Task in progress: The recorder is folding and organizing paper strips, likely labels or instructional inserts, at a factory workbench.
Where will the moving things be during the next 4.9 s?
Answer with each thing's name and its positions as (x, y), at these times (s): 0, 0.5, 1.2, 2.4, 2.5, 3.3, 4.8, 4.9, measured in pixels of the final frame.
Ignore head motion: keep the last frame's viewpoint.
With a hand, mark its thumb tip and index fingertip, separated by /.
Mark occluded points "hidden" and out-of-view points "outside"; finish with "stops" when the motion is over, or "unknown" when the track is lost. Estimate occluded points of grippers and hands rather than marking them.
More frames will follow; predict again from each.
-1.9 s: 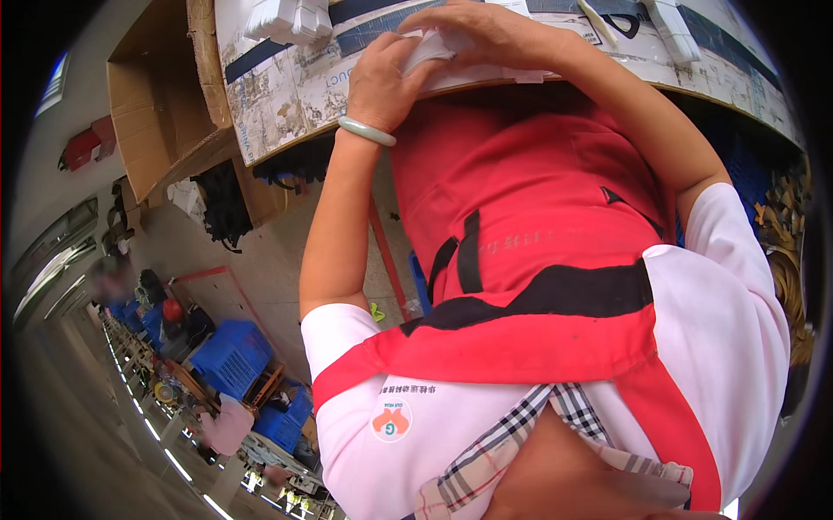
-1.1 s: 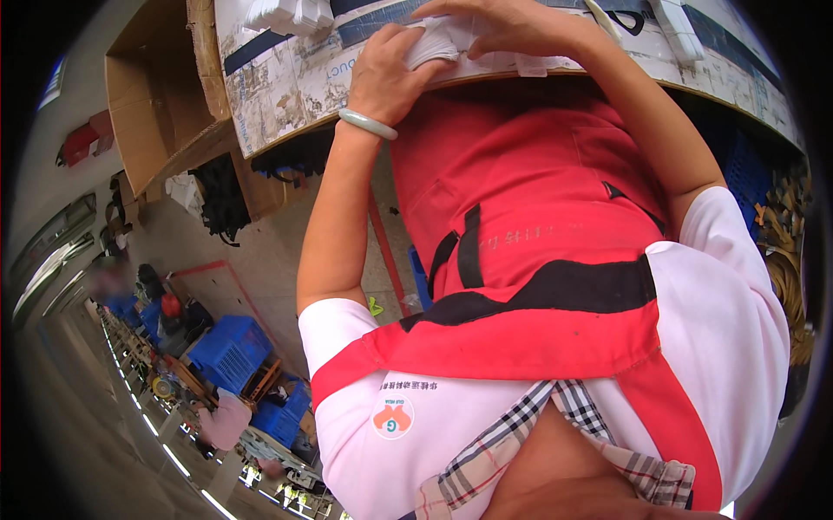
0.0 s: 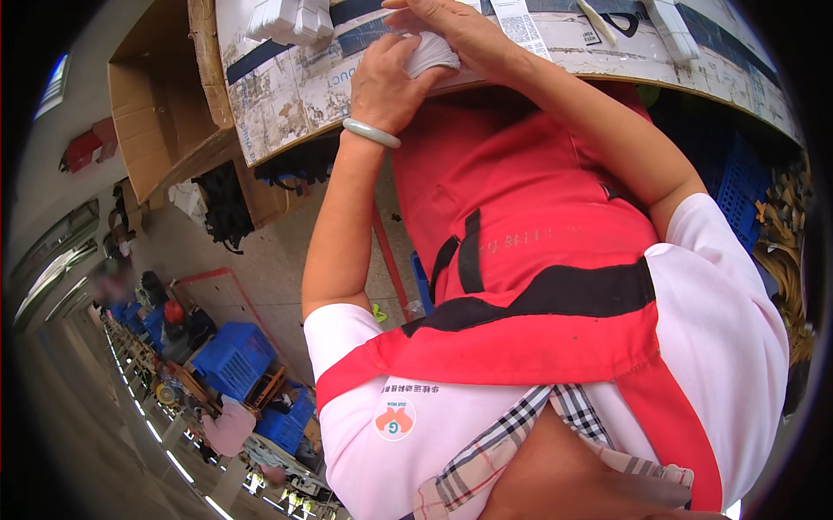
right hand: outside/(387, 8) (414, 33)/outside (434, 3)/outside (450, 49)/(432, 31) (450, 50)/(431, 31) (460, 65)/(456, 56) stops

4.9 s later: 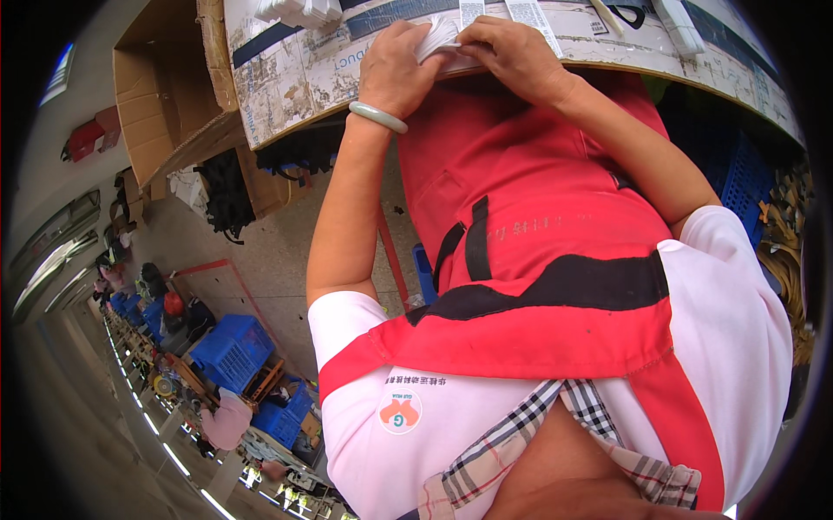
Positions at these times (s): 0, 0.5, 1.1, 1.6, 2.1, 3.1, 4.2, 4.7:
thick stack of folded white labels: (440, 38) (442, 38) (444, 38) (439, 45) (405, 42) (403, 65) (364, 49) (364, 45)
thin rubber band: hidden hidden hidden outside outside (399, 53) (368, 28) hidden
right hand: (467, 46)/(464, 38) (469, 47)/(467, 38) outside outside outside (420, 59)/(409, 55) outside (599, 3)/(606, 2)

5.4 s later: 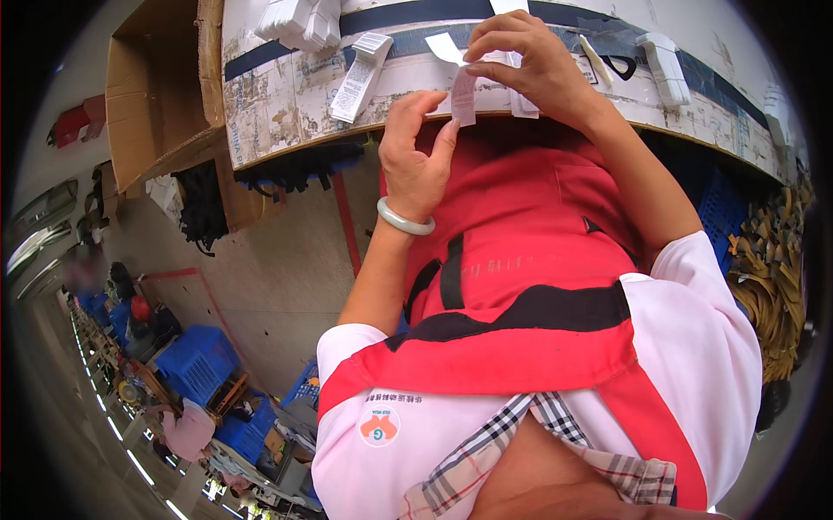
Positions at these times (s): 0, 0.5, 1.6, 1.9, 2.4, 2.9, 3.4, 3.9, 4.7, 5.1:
white label folded into a small bunch: (459, 73) (471, 136) (520, 12) (523, 24) (533, 69) (497, 74) (489, 76) stops
pile of flat white label strips: (518, 57) (518, 57) (529, 50) (535, 45) (543, 52) stops
left hand: (456, 124)/(448, 97) (488, 119)/(500, 125) (490, 20)/(492, 22) (499, 30)/(496, 31) (500, 79)/(507, 76) (485, 78)/(497, 78) (472, 73)/(487, 72) (470, 74)/(485, 72) unknown
right hand: (479, 65)/(476, 55) (485, 115)/(484, 105) (555, 31)/(548, 27) (547, 30)/(542, 24) (555, 92)/(548, 81) (592, 58)/(595, 51) (617, 55)/(609, 53) (605, 75)/(604, 73) (609, 58)/(610, 51) (600, 54)/(604, 48)

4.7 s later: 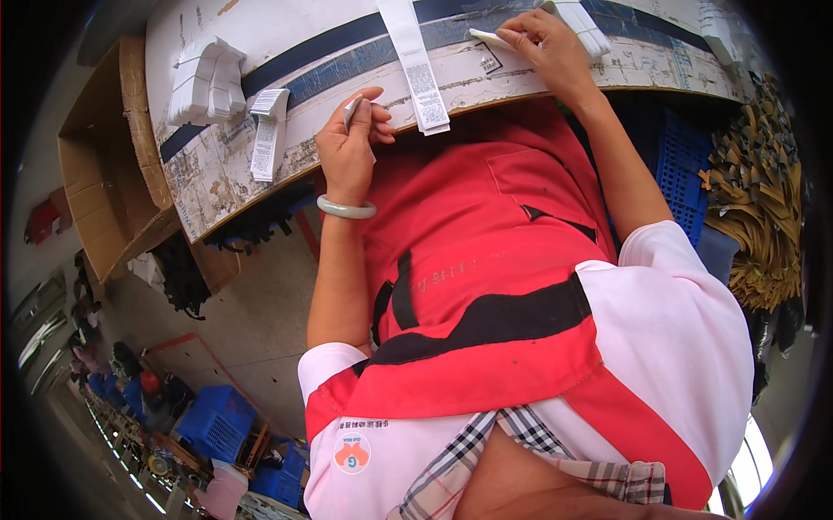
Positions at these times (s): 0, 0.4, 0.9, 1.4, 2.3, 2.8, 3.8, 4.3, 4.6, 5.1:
white label folded into a small bunch: (353, 112) (352, 112) (353, 116) (370, 121) (386, 166) (365, 114) (379, 137) (415, 189) (420, 198) (424, 187)
white printed label strip: hidden hidden (407, 88) (404, 124) (403, 149) hidden hidden hidden hidden hidden
white printed label strip: hidden hidden hidden hidden hidden (410, 85) (424, 155) (421, 194) hidden hidden
right hand: (506, 32)/(507, 25) (495, 32)/(498, 24) (413, 78)/(405, 72) (414, 101)/(410, 93) (403, 119)/(408, 123) (417, 79)/(410, 67) (423, 126)/(427, 133) (431, 154)/(419, 136) (437, 205)/(412, 162) (436, 183)/(436, 177)

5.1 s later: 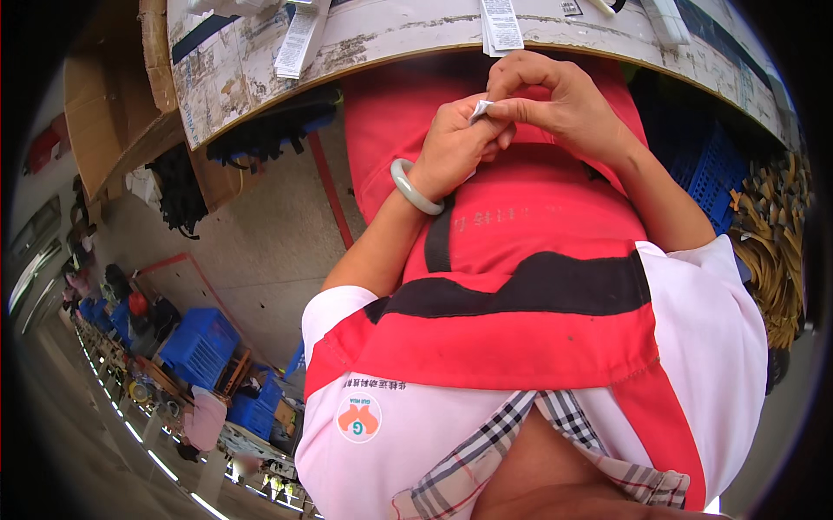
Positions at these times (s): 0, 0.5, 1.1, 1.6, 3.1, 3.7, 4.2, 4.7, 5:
white label folded into a small bunch: (482, 113) (472, 109) (442, 27) (421, 81) (440, 85) (448, 75) (435, 18) (438, 30) (442, 33)
white printed label strip: hidden hidden (467, 31) (453, 53) (463, 102) hidden hidden hidden hidden
white printed label strip: hidden hidden hidden hidden hidden hidden (475, 15) (477, 46) (487, 60)
left hand: (507, 107)/(510, 125) (502, 92)/(518, 103) (473, 22)/(470, 8) (452, 78)/(440, 68) (474, 64)/(489, 71) (474, 55)/(491, 68) (467, 15)/outside (473, 26)/(469, 15) (472, 26)/(473, 22)
right hand: (498, 111)/(498, 105) outside (494, 13)/outside (493, 50)/(486, 36) (481, 67)/(477, 66) outside (501, 1)/outside (497, 19)/(490, 11) (504, 29)/(498, 27)

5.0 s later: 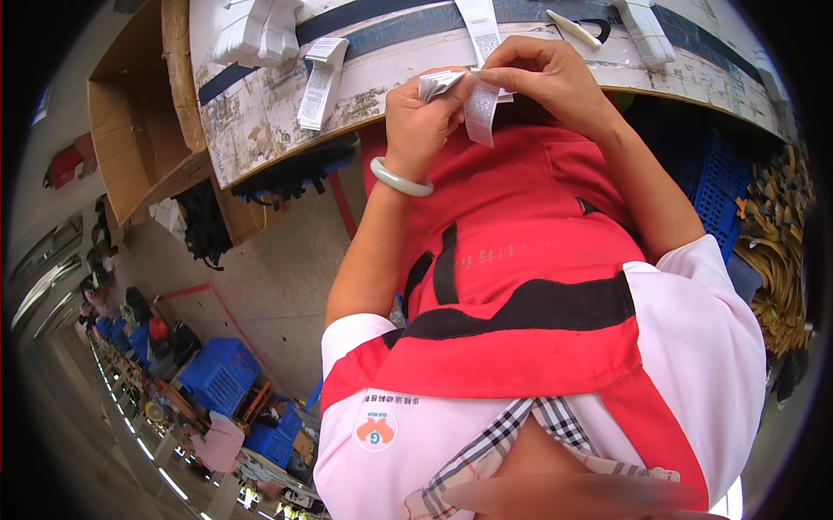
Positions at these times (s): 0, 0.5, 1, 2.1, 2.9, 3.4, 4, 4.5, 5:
white label folded into a small bunch: (440, 87) (436, 94) (443, 2) (432, 101) (439, 78) (435, 91) (467, 146) (473, 167) (480, 168)
pile of flat white label strips: (482, 31) (482, 31) (486, 26) (501, 23) stops
white printed label strip: (480, 109) (452, 114) hidden hidden hidden hidden hidden hidden hidden
white printed label strip: hidden hidden hidden hidden (476, 77) (486, 93) (486, 168) (481, 189) (485, 189)
left hand: (465, 78)/(466, 74) (443, 55)/(466, 63) outside/(445, 2) (449, 75)/(468, 76) (468, 68)/(463, 51) (475, 87)/(471, 76) (493, 121)/(510, 136) (494, 149)/(501, 154) (501, 152)/(509, 162)
right hand: (492, 79)/(488, 77) (494, 14)/(488, 9) outside (564, 26)/(566, 19) (495, 63)/(490, 51) (498, 80)/(489, 69) (490, 125)/(486, 126) (494, 137)/(493, 132) (498, 135)/(500, 130)

